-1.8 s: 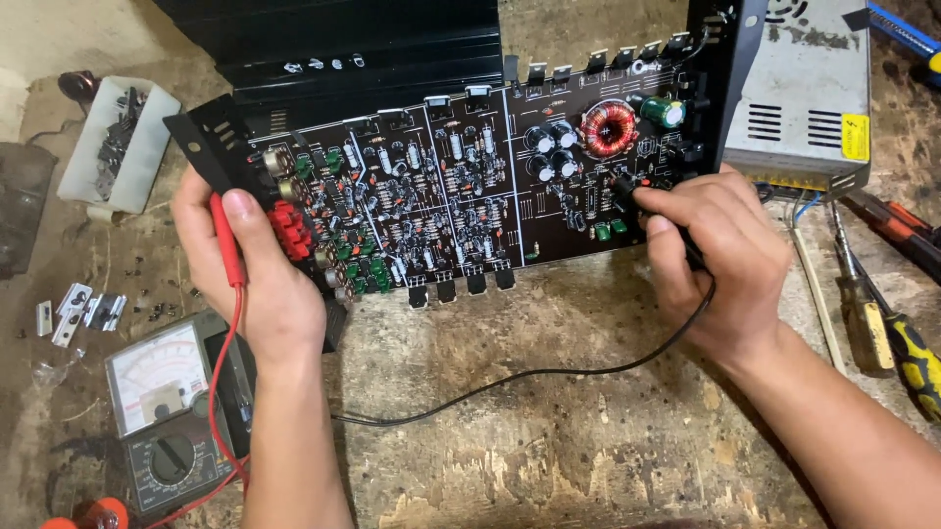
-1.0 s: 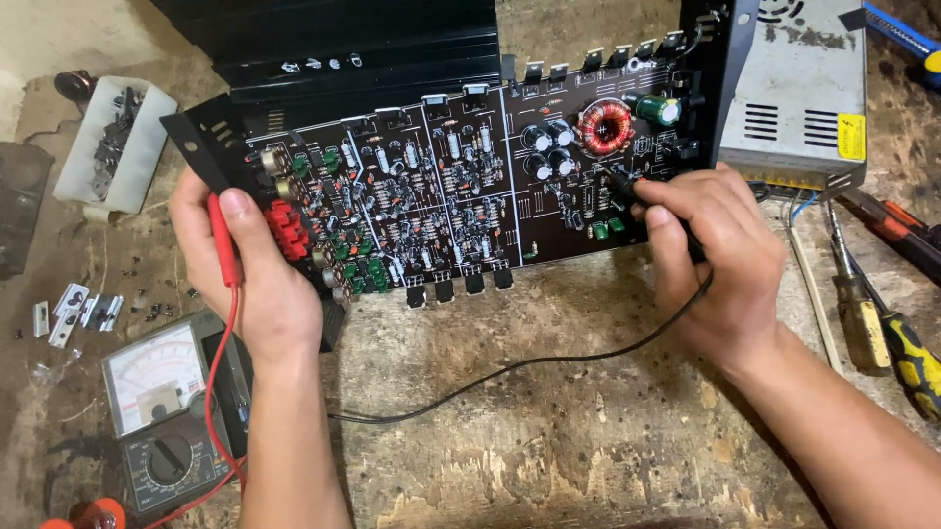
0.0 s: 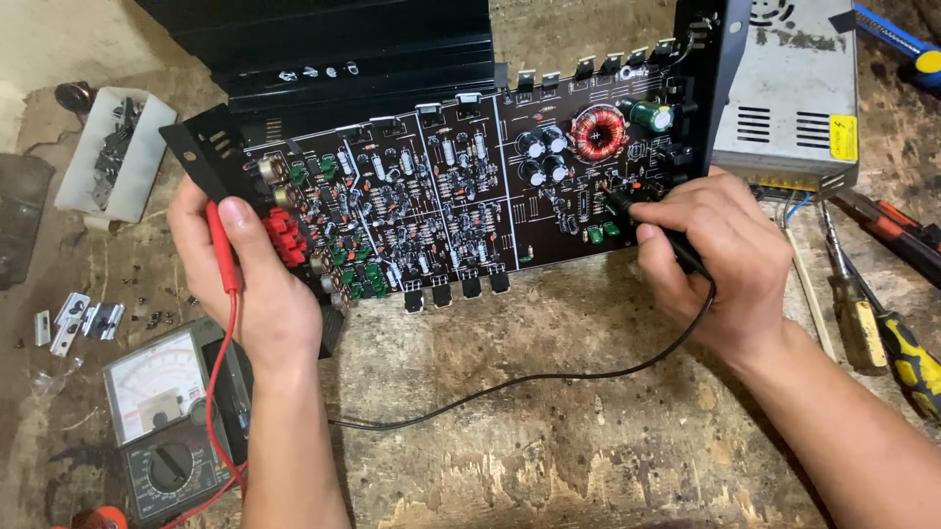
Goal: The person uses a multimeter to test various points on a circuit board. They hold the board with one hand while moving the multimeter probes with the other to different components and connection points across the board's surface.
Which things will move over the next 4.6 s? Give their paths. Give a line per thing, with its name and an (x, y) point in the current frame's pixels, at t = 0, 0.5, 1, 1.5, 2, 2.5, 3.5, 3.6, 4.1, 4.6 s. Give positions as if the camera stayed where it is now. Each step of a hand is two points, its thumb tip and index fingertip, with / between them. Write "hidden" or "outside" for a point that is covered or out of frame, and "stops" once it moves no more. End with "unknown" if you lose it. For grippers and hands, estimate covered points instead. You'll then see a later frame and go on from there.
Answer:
black multimeter probe: (659, 231) (648, 222) (652, 232) (645, 229) (640, 225) (652, 220) (713, 227) (702, 228) (677, 223) (679, 221)
right hand: (651, 215)/(640, 217) (657, 215)/(636, 214) (651, 216)/(639, 218) (640, 212)/(628, 215) (638, 213)/(626, 211) (636, 212)/(628, 203) (697, 207)/(689, 203) (685, 217)/(682, 206) (662, 207)/(652, 203) (660, 211)/(657, 205)

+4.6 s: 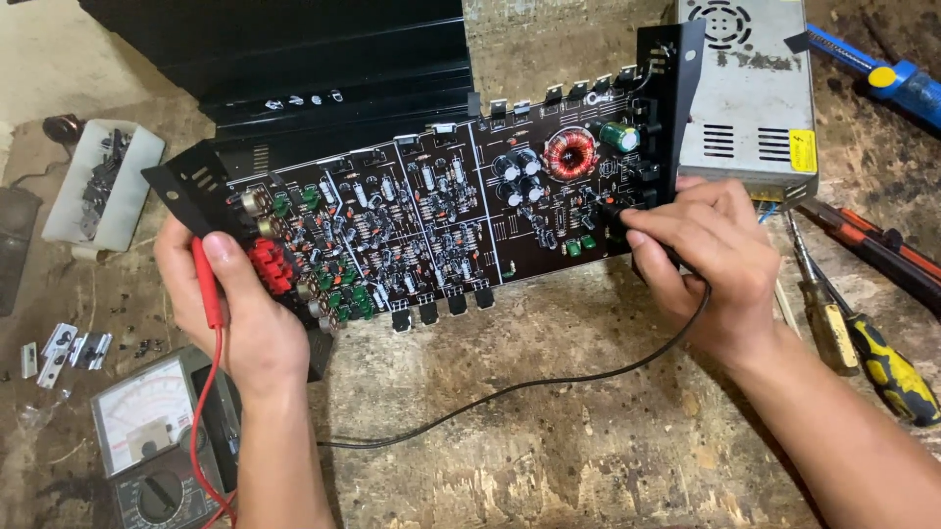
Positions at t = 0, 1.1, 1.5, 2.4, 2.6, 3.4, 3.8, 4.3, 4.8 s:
black multimeter probe: (648, 240) (662, 242) (662, 239) (656, 240) (653, 239) (663, 252) (658, 249) stops

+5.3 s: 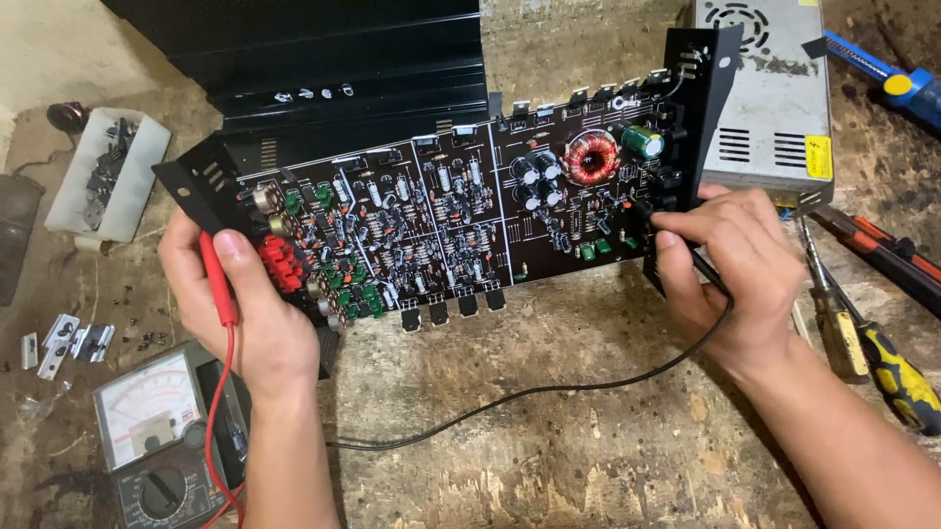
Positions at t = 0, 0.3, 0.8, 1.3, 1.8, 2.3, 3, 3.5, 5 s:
red multimeter probe: (218, 279) (217, 279) (216, 277) (219, 278) (216, 278) (215, 280) (203, 281) (194, 295) (197, 302)
black multimeter probe: (681, 245) (678, 250) (680, 245) (683, 246) (650, 247) (634, 242) (666, 230) (640, 180) (645, 195)
left hand: (223, 239)/(204, 198) (221, 238)/(206, 202) (219, 235)/(206, 201) (225, 236)/(207, 200) (221, 237)/(208, 204) (217, 241)/(195, 203) (210, 241)/(178, 201) (195, 252)/(176, 214) (196, 258)/(181, 222)
right hand: (672, 223)/(659, 227) (671, 230)/(659, 226) (671, 226)/(659, 226) (674, 225)/(660, 228) (629, 258)/(631, 232) (609, 238)/(614, 216) (637, 233)/(647, 214) (608, 162)/(597, 156) (613, 184)/(602, 181)

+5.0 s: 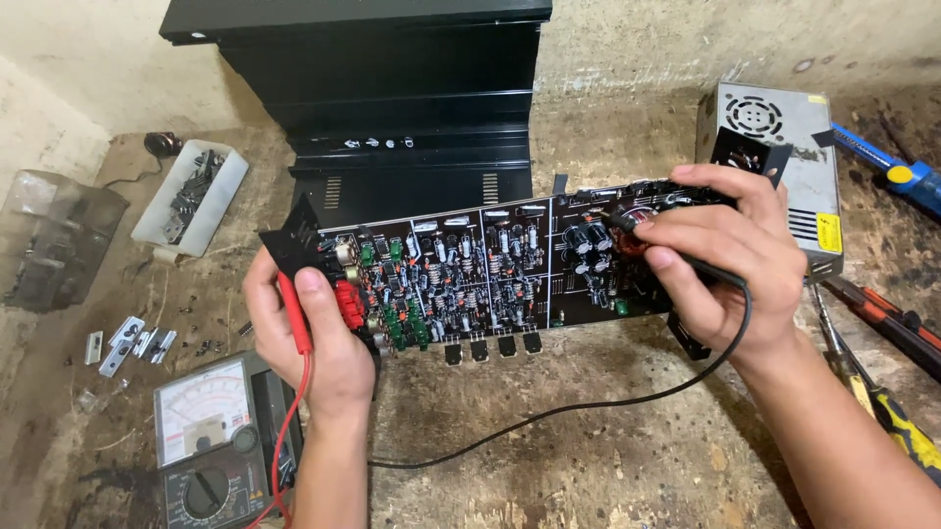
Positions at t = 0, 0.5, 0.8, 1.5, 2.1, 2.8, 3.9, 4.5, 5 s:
red multimeter probe: (294, 313) (294, 308) (302, 299) (308, 293) (310, 290) (314, 289) (313, 287) (298, 296) (295, 299)
black multimeter probe: (681, 254) (690, 286) (644, 322) (630, 313) (642, 309) (630, 304) (636, 299) (643, 297) (647, 294)
left hand: (304, 276)/(287, 245) (306, 271)/(289, 240) (325, 262)/(298, 235) (335, 258)/(308, 231) (343, 254)/(312, 227) (353, 257)/(318, 229) (350, 256)/(317, 229) (345, 269)/(307, 240) (345, 271)/(306, 242)
right hand: (653, 243)/(644, 239) (677, 294)/(676, 285) (630, 326)/(624, 310) (616, 316)/(609, 301) (630, 306)/(621, 293) (614, 299)/(613, 287) (626, 299)/(621, 291) stops

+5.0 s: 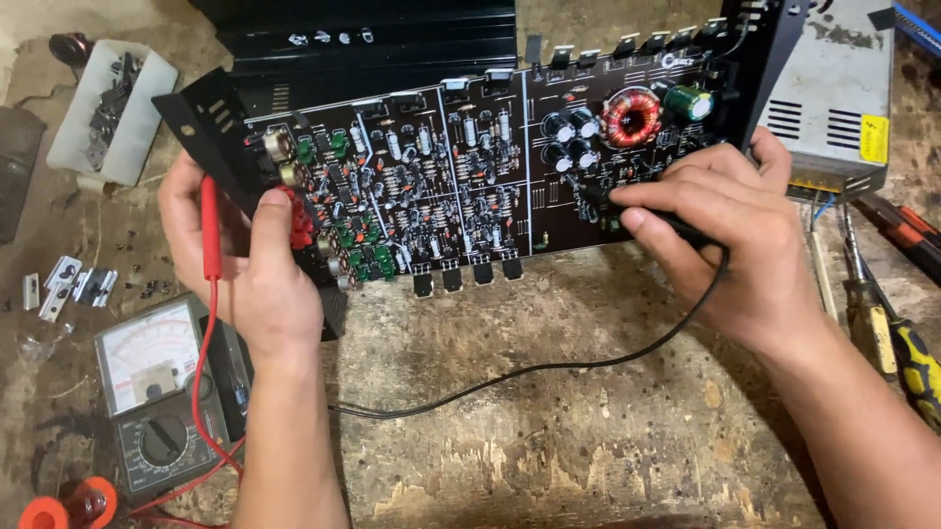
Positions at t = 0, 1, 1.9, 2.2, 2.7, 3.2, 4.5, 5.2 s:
black multimeter probe: (647, 215) (635, 230) (643, 225) (652, 228) (650, 236) (648, 234) (674, 248) (660, 249)
right hand: (620, 224)/(620, 205) (618, 231)/(615, 219) (624, 229)/(623, 216) (634, 235)/(633, 226) (633, 231)/(629, 229) (628, 234)/(629, 229) (653, 244)/(645, 244) (652, 247)/(643, 248)

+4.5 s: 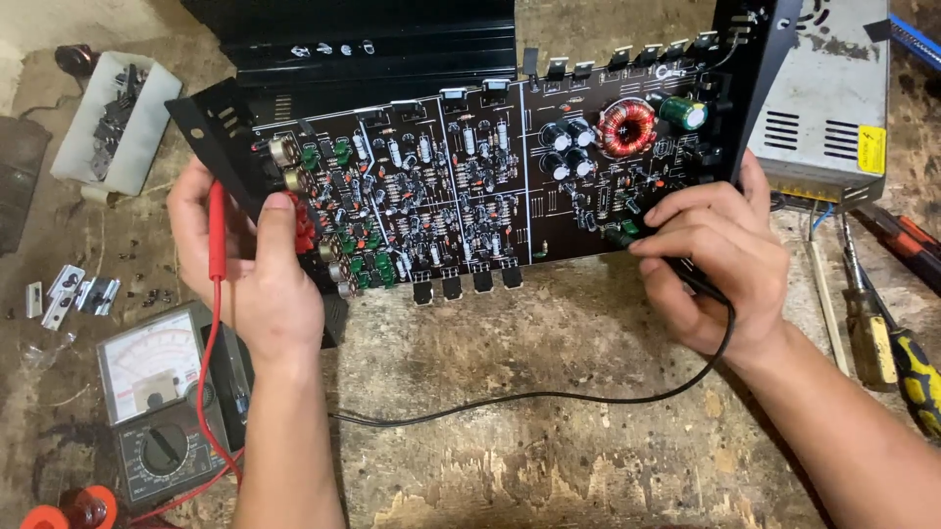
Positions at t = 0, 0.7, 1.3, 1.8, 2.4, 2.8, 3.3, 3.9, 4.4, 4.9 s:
red multimeter probe: (216, 229) (215, 230) (217, 231) (219, 229) (220, 221) (218, 221) (221, 222) (220, 216) (229, 212) (243, 208)
black multimeter probe: (670, 262) (658, 262) (660, 259) (648, 263) (638, 257) (636, 252) (633, 251) (644, 246) stops
left hand: (276, 200)/(216, 159) (276, 198)/(219, 159) (275, 201)/(216, 160) (278, 195)/(225, 159) (279, 190)/(224, 150) (278, 189)/(223, 150) (277, 192)/(225, 151) (275, 186)/(226, 146) (286, 174)/(230, 136) (302, 174)/(248, 137)
right hand: (650, 258)/(642, 258) (649, 261)/(640, 261) (647, 260)/(642, 259) (630, 249)/(620, 258) (618, 243)/(612, 251) (616, 243)/(610, 247) (622, 247)/(615, 253) (635, 243)/(628, 239) (635, 243)/(630, 240) (634, 235)/(625, 236)

